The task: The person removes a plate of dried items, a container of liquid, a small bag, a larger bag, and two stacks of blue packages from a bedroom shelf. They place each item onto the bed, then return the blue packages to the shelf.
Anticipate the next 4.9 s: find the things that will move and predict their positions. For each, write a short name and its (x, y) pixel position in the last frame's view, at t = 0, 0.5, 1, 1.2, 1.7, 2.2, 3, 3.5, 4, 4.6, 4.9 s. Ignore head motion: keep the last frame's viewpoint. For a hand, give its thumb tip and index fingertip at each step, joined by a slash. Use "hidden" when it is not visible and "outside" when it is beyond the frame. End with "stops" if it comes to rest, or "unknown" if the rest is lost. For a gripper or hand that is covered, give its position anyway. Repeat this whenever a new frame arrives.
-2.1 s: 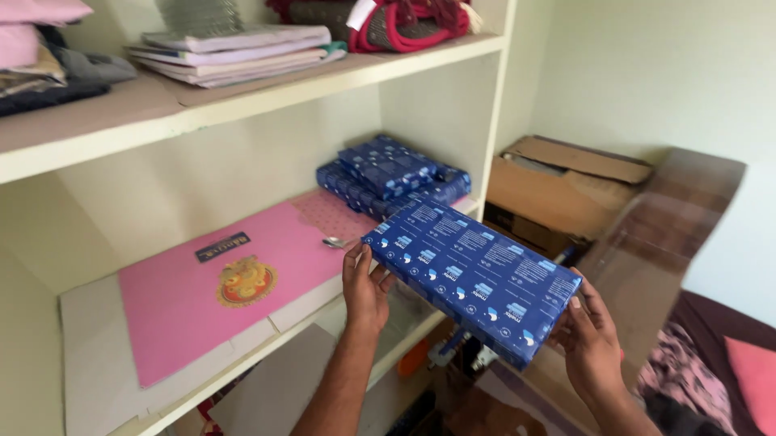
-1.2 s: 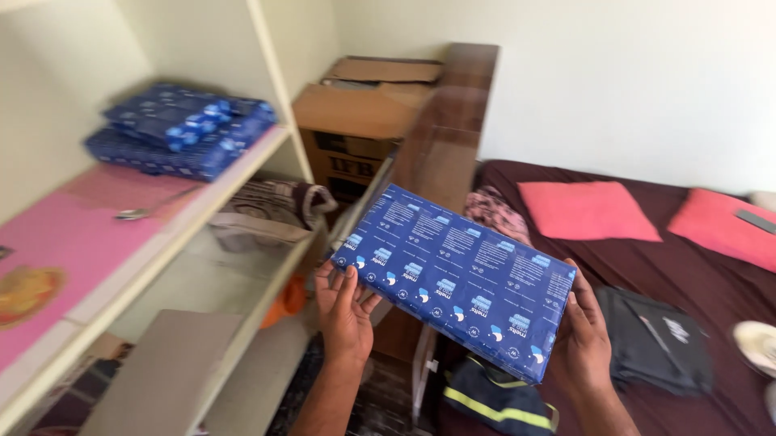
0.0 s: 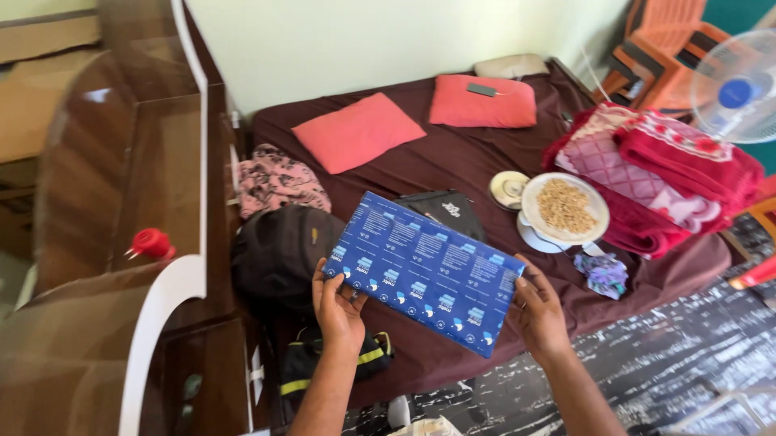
blue wrapped package: (424, 274) (450, 282) (457, 253) (458, 236) (451, 219) (438, 220) (428, 224) stops
left hand: (338, 276)/(326, 257) (373, 262)/(380, 260) (398, 260)/(400, 258) (409, 253)/(409, 250) (416, 231)/(413, 230) (409, 228)/(405, 225) (406, 240)/(399, 237) (461, 296)/(455, 282) (461, 315)/(458, 308) (434, 422)/(426, 419) outside
right hand: (521, 279)/(517, 258) (529, 287)/(531, 277) (516, 253)/(520, 237) (514, 243)/(514, 233) (493, 216)/(491, 210) (471, 216)/(470, 209) (471, 221)/(476, 210) (479, 277)/(474, 265) (473, 306)/(464, 298) (423, 412)/(410, 412) outside

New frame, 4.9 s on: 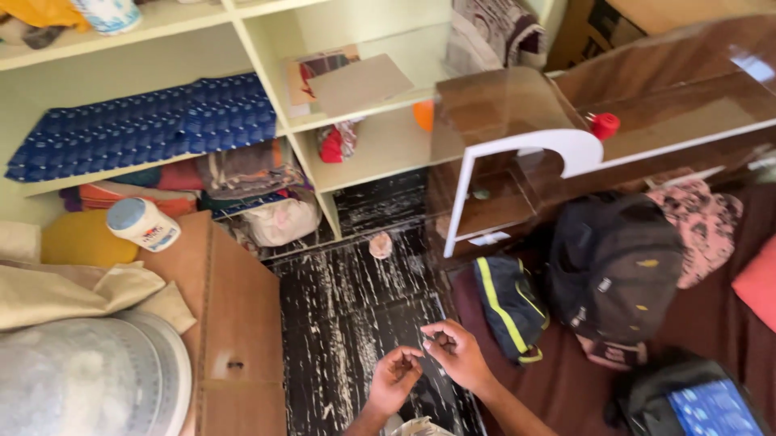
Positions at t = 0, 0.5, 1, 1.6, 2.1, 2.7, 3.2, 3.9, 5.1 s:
left hand: (422, 369)/(423, 355) (395, 301)/(395, 286) (403, 206)/(405, 198) (390, 87)/(396, 86) outside outside outside outside outside
right hand: (427, 344)/(424, 331) (399, 281)/(398, 269) (397, 198)/(395, 189) (392, 103)/(391, 91) outside outside outside outside outside

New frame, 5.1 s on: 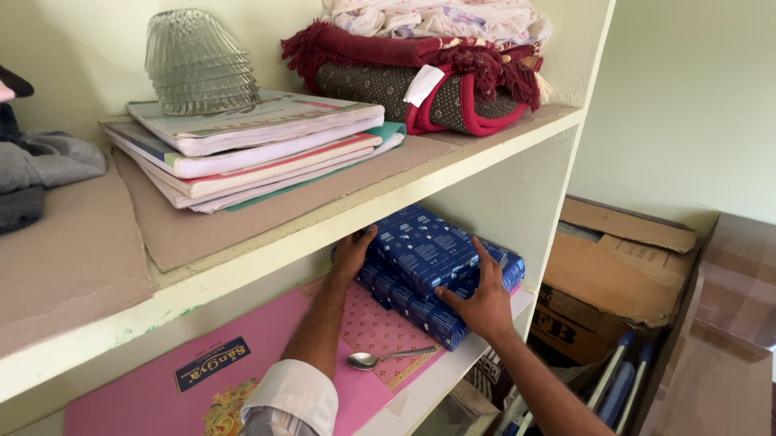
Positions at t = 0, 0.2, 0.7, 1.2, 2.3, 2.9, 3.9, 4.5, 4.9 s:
blue wrapped package: (423, 246) (424, 246) (423, 243) (421, 246) (442, 310) (481, 390) outside outside hidden
left hand: (380, 221)/(368, 216) (379, 219)/(370, 211) (371, 218)/(361, 211) (350, 215)/(354, 215) (338, 290)/(348, 295) (344, 395)/(363, 376) outside outside outside
right hand: (437, 294)/(480, 238) (437, 292)/(481, 234) (434, 292)/(488, 234) (440, 300)/(502, 243) (501, 401)/(575, 301) outside/(664, 385) outside unknown

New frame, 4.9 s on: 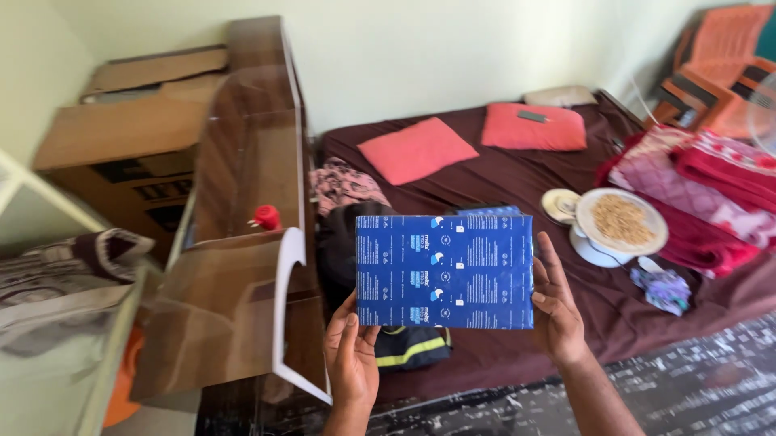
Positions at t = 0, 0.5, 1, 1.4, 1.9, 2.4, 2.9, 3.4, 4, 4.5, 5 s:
blue wrapped package: (444, 271) (514, 264) (528, 250) (534, 256) (549, 251) (529, 248) (504, 226) (494, 229) stops
left hand: (352, 314)/(358, 291) (432, 285)/(437, 268) (460, 267)/(463, 248) (479, 268)/(480, 258) (511, 269)/(506, 261) (499, 267)/(496, 263) (482, 238)/(478, 235) (472, 240)/(467, 236) (468, 242)/(465, 241) (503, 278)/(500, 275) (539, 296)/(538, 289)
right hand: (538, 303)/(542, 237) (599, 294)/(591, 251) (602, 272)/(595, 243) (601, 269)/(591, 252) (603, 253)/(590, 240) (570, 241)/(561, 235) (536, 221)/(530, 215) (523, 223)/(519, 218) (530, 222)/(528, 220) (531, 252)/(527, 251) (539, 261)/(531, 262)

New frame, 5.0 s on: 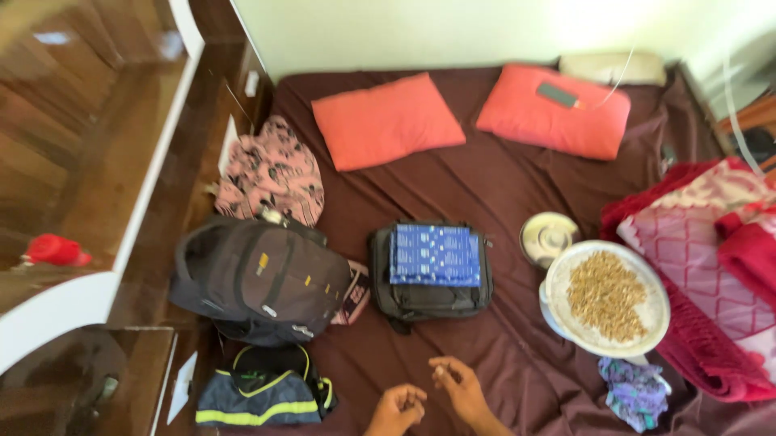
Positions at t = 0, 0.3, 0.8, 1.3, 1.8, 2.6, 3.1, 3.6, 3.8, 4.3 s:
left hand: (424, 404)/(428, 392) (412, 430)/(417, 419) outside outside outside outside outside outside outside outside
right hand: (433, 365)/(425, 358) (425, 404)/(416, 399) outside outside outside outside outside outside outside outside

